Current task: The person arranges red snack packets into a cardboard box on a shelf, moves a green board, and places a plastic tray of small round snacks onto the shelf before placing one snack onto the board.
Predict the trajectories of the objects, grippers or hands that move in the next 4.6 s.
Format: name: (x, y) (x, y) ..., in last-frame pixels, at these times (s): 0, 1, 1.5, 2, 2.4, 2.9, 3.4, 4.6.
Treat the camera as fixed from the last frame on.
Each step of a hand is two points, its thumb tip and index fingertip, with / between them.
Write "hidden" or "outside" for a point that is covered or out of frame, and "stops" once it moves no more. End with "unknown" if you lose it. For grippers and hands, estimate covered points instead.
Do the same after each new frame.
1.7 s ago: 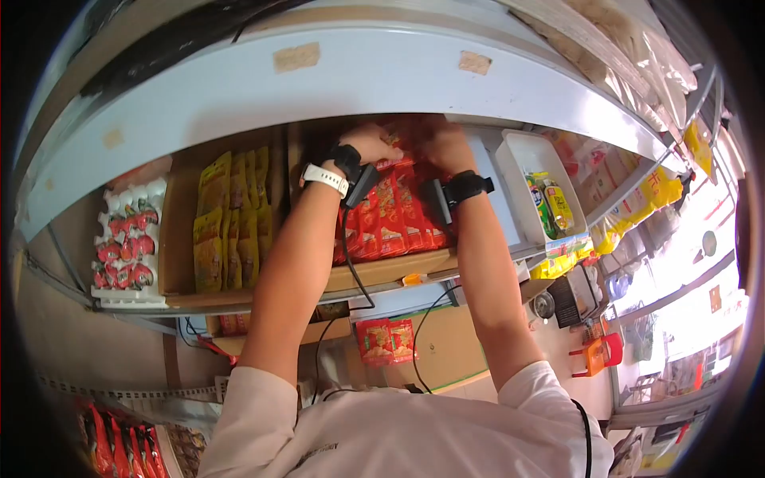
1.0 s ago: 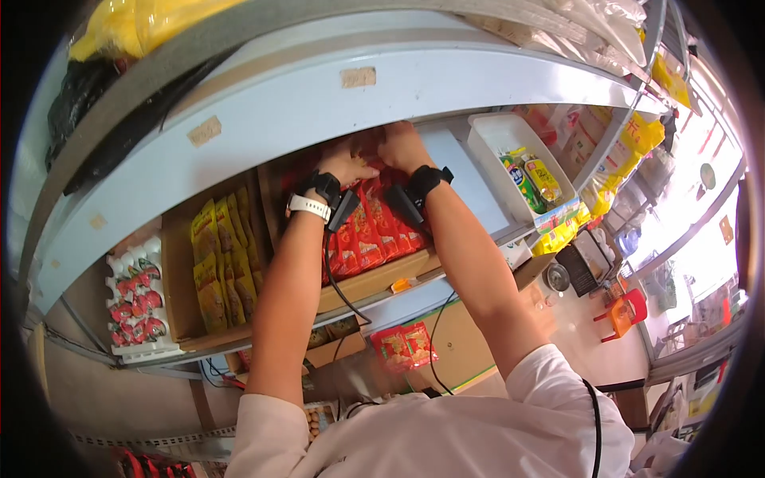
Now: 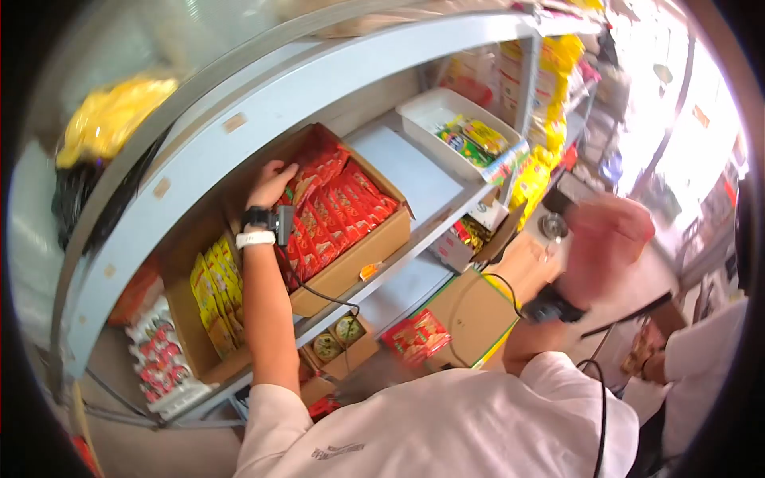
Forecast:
red snack packets: (426, 332) (430, 328) (416, 350) (430, 375) (393, 338) (299, 200) (271, 166) (307, 179)
left hand: (295, 165)/(281, 164) (404, 364)/(400, 366) (416, 363)/(415, 361) (425, 390)/(420, 385) (379, 356)/(379, 353) (276, 232)/(257, 215) (261, 181)/(250, 177) (285, 192)/(287, 190)
right hand: (613, 228)/(612, 205) (444, 341)/(444, 339) (431, 353)/(427, 348) (452, 385)/(447, 382) (419, 345)/(405, 338) (321, 211)/(316, 195) (286, 171)/(278, 133) (298, 175)/(291, 170)

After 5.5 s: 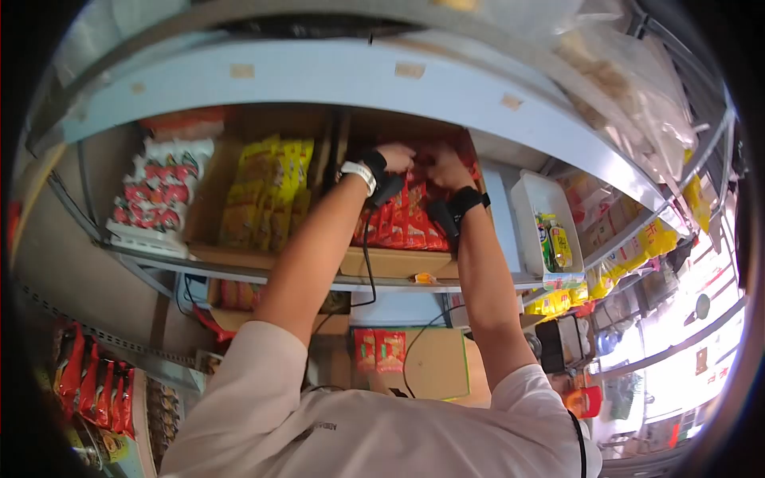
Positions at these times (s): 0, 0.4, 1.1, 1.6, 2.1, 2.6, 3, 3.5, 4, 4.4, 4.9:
red snack packets: (421, 161) (439, 159) hidden hidden hidden hidden hidden hidden hidden hidden hidden
red snack packets: (390, 350) (390, 350) (390, 350) (390, 350) (389, 349) (386, 374) (394, 381) (417, 338) (449, 259) (422, 143) (411, 144)
left hand: (414, 168)/(414, 159) (425, 140)/(422, 133) (376, 334)/(379, 337) (354, 371)/(352, 371) (382, 359)/(380, 359) (392, 381)/(388, 379) (393, 385)/(394, 380) (417, 350)/(416, 346) (453, 275)/(448, 245) (423, 152)/(405, 122) (400, 151)/(397, 138)
right hand: (420, 165)/(422, 158) (452, 169)/(453, 158) (407, 355)/(404, 354) (405, 386)/(405, 387) (404, 362)/(408, 361) (397, 384)/(398, 385) (407, 383)/(402, 380) (431, 353)/(429, 340) (473, 302)/(483, 275) (443, 162)/(455, 141) (416, 154)/(417, 131)

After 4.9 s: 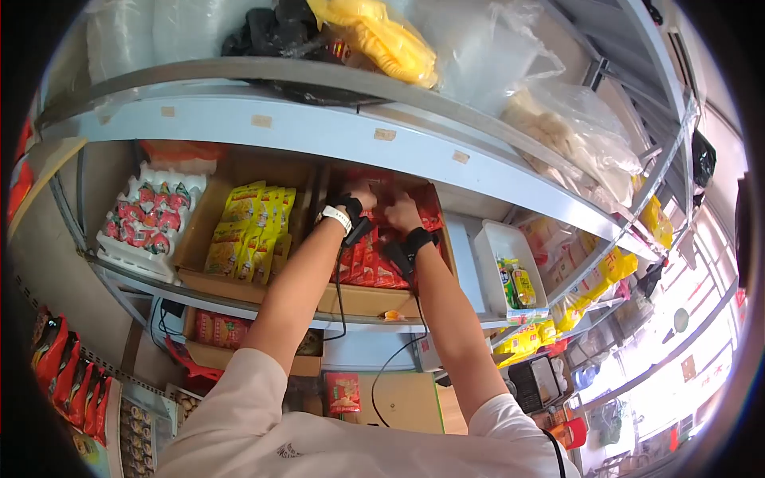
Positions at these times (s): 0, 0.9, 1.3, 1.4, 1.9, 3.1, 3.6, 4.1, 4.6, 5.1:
red snack packets: (382, 197) (387, 204) (390, 212) (389, 211) (383, 209) (380, 209) hidden hidden hidden hidden
left hand: (372, 203)/(370, 191) (381, 209)/(374, 199) (384, 213)/(378, 204) (383, 211)/(378, 204) (379, 211)/(385, 208) (386, 222)/(377, 205) (402, 196)/(393, 188) (351, 390)/(349, 390) (343, 402)/(331, 396) (336, 410)/(333, 408)
right hand: (386, 205)/(388, 185) (394, 204)/(397, 191) (399, 209)/(399, 199) (399, 207)/(398, 196) (385, 203)/(383, 194) (400, 198)/(398, 197) (424, 202)/(419, 194) (372, 389)/(370, 386) (355, 402)/(361, 401) (354, 419)/(352, 415)

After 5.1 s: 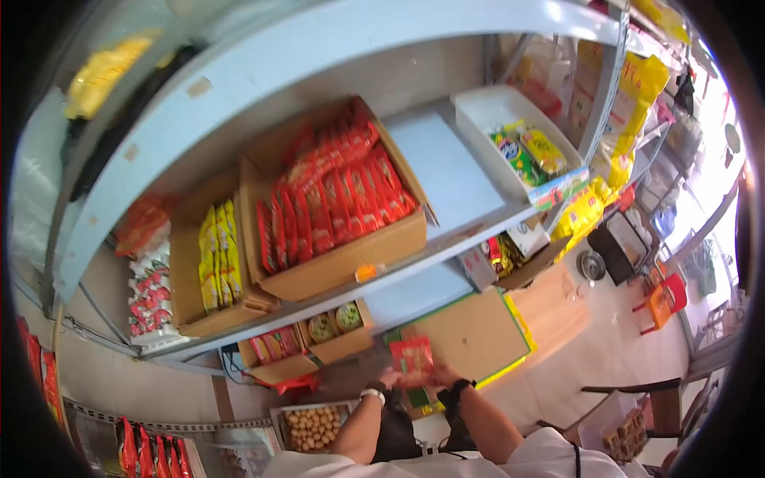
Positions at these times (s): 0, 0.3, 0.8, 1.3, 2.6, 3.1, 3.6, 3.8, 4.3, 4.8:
single red snack packet: (412, 361) (429, 368) (393, 255) (298, 145) (316, 154) hidden hidden hidden hidden hidden
left hand: (405, 372)/(404, 370) (412, 376)/(411, 369) (367, 302)/(367, 274) (281, 166)/(264, 147) (305, 158)/(306, 153) (304, 161)/(302, 156) (307, 162)/(304, 162) (307, 161)/(301, 159) (305, 161)/(296, 157) (304, 159)/(292, 157)
right hand: (425, 375)/(423, 370) (434, 381)/(431, 374) (428, 291)/(430, 269) (300, 158)/(314, 141) (307, 147)/(311, 139) (312, 153)/(311, 144) (308, 157)/(308, 149) (310, 157)/(313, 146) (332, 137)/(347, 120) (331, 127)/(349, 119)

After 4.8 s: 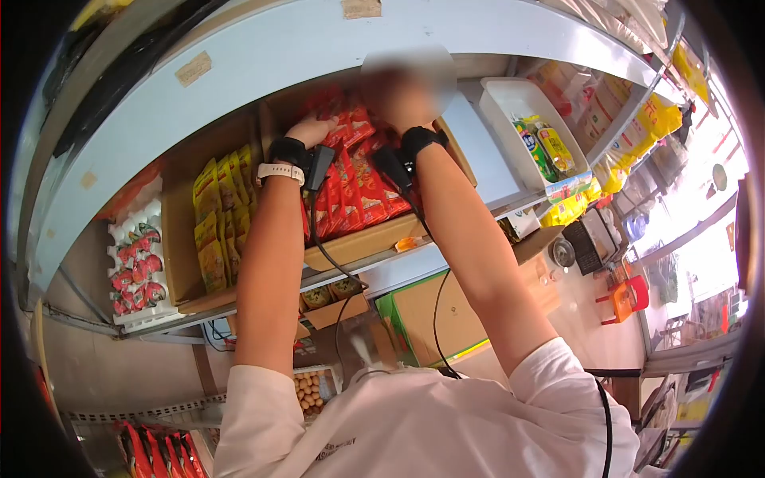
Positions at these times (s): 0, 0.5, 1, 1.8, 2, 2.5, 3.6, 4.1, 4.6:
left hand: (339, 118)/(318, 112) (336, 119)/(316, 112) (338, 119)/(319, 114) (338, 117)/(323, 111) (337, 114)/(324, 105) (335, 116)/(322, 107) (299, 383)/(302, 389) (355, 341)/(351, 358) (322, 372)/(325, 380)
right hand: (380, 89)/(397, 84) (383, 84)/(394, 81) (380, 81)/(382, 76) (376, 83)/(387, 80) (379, 74)/(391, 75) (389, 79)/(395, 82) (554, 301)/(550, 316) (528, 291)/(524, 308) (494, 308)/(490, 315)

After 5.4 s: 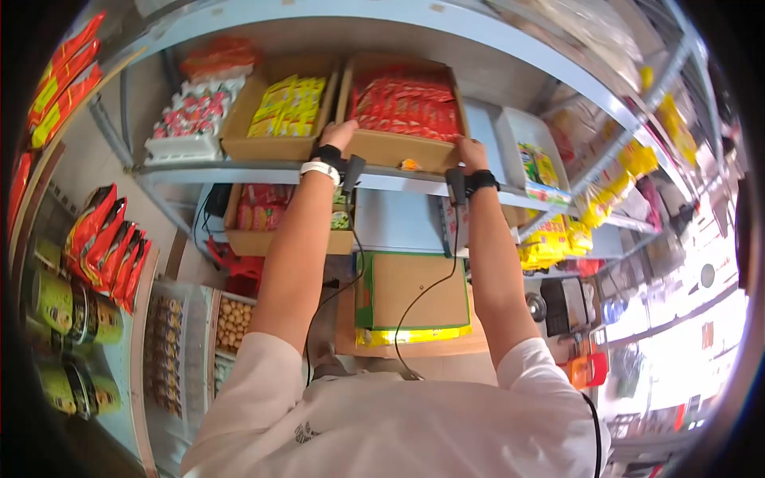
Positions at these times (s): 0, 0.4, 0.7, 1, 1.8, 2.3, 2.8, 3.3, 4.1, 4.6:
cardboard box of red snack packets: (403, 114) (403, 114) (403, 114) (403, 114) (414, 99) (415, 175) (413, 317) (393, 318) (415, 233) (403, 232)
left hand: (354, 120)/(350, 128) (348, 145)/(342, 132) (356, 128)/(345, 116) (347, 124)/(343, 116) (346, 122)/(344, 105) (323, 224)/(328, 184) (335, 327)/(350, 295) (332, 323)/(345, 300) (368, 249)/(362, 237) (366, 227)/(352, 219)
right hand: (459, 136)/(459, 142) (458, 137)/(456, 147) (461, 139)/(457, 143) (462, 142)/(457, 143) (480, 138)/(472, 133) (476, 272)/(476, 254) (439, 411)/(446, 398) (418, 385)/(421, 372) (447, 263)/(448, 254) (436, 229)/(442, 219)

